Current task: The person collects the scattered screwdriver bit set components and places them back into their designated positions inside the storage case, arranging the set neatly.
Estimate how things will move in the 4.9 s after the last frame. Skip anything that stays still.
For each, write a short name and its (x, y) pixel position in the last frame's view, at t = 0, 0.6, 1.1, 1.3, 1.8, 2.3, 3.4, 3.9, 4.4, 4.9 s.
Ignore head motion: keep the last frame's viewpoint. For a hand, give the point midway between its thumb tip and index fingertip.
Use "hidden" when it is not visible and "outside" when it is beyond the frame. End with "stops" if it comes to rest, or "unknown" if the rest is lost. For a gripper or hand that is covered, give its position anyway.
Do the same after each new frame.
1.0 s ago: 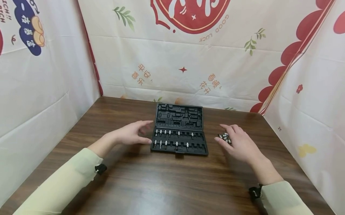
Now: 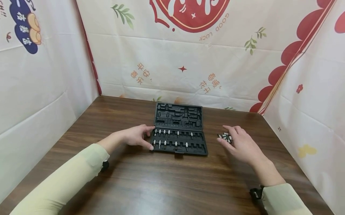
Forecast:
silver socket screwdriver bit: hidden hidden (235, 139) (235, 139) (235, 139) (235, 139) (236, 139) (240, 142) (242, 138) (243, 136)
right hand: (226, 133) (233, 132) (243, 131) (244, 133) (245, 139) (244, 140) (244, 143) (250, 144) (247, 136) (246, 136)

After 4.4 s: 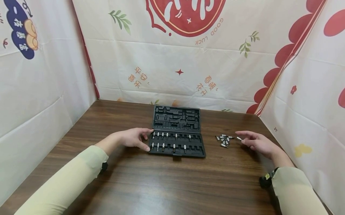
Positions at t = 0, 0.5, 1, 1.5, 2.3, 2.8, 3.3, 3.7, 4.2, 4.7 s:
silver socket screwdriver bit: (239, 139) (240, 137) (232, 132) (228, 128) (216, 123) (206, 121) (198, 120) (189, 123) (184, 124) (180, 126)
right hand: (244, 137) (243, 137) (237, 133) (232, 128) (220, 123) (211, 121) (202, 119) (195, 122) (189, 123) (185, 124)

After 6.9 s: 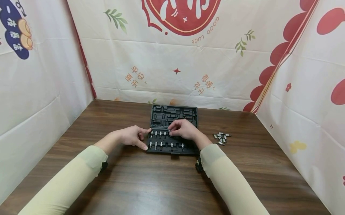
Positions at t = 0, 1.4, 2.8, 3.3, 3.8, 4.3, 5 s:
right hand: (175, 132) (175, 134) (176, 133) (180, 131) (190, 132) (206, 128) (229, 126)

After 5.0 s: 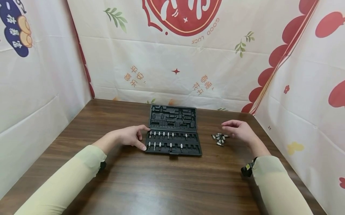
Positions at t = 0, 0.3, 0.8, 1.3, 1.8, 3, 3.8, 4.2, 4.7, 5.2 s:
silver socket screwdriver bit: (226, 136) (226, 136) (226, 136) (226, 136) (227, 137) (210, 128) (192, 128) (186, 130) (180, 133) (177, 134)
right hand: (228, 126) (233, 128) (234, 131) (232, 133) (233, 136) (215, 128) (198, 128) (192, 131) (185, 134) (183, 135)

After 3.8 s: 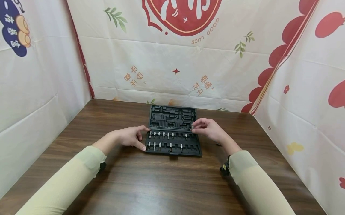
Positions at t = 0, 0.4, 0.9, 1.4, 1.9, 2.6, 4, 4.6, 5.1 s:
silver socket screwdriver bit: (192, 128) (186, 130) (180, 133) (177, 134) stops
right hand: (198, 128) (192, 131) (185, 135) stops

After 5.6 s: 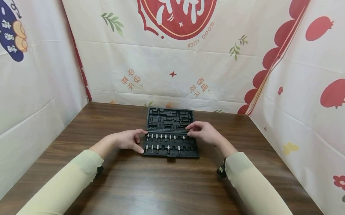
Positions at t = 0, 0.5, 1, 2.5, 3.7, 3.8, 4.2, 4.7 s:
silver socket screwdriver bit: hidden hidden (221, 140) (221, 140) (226, 137) (227, 135) (224, 132) (212, 129)
right hand: (193, 132) (208, 131) (224, 133) (227, 140) (231, 136) (230, 135) (227, 133) (216, 129)

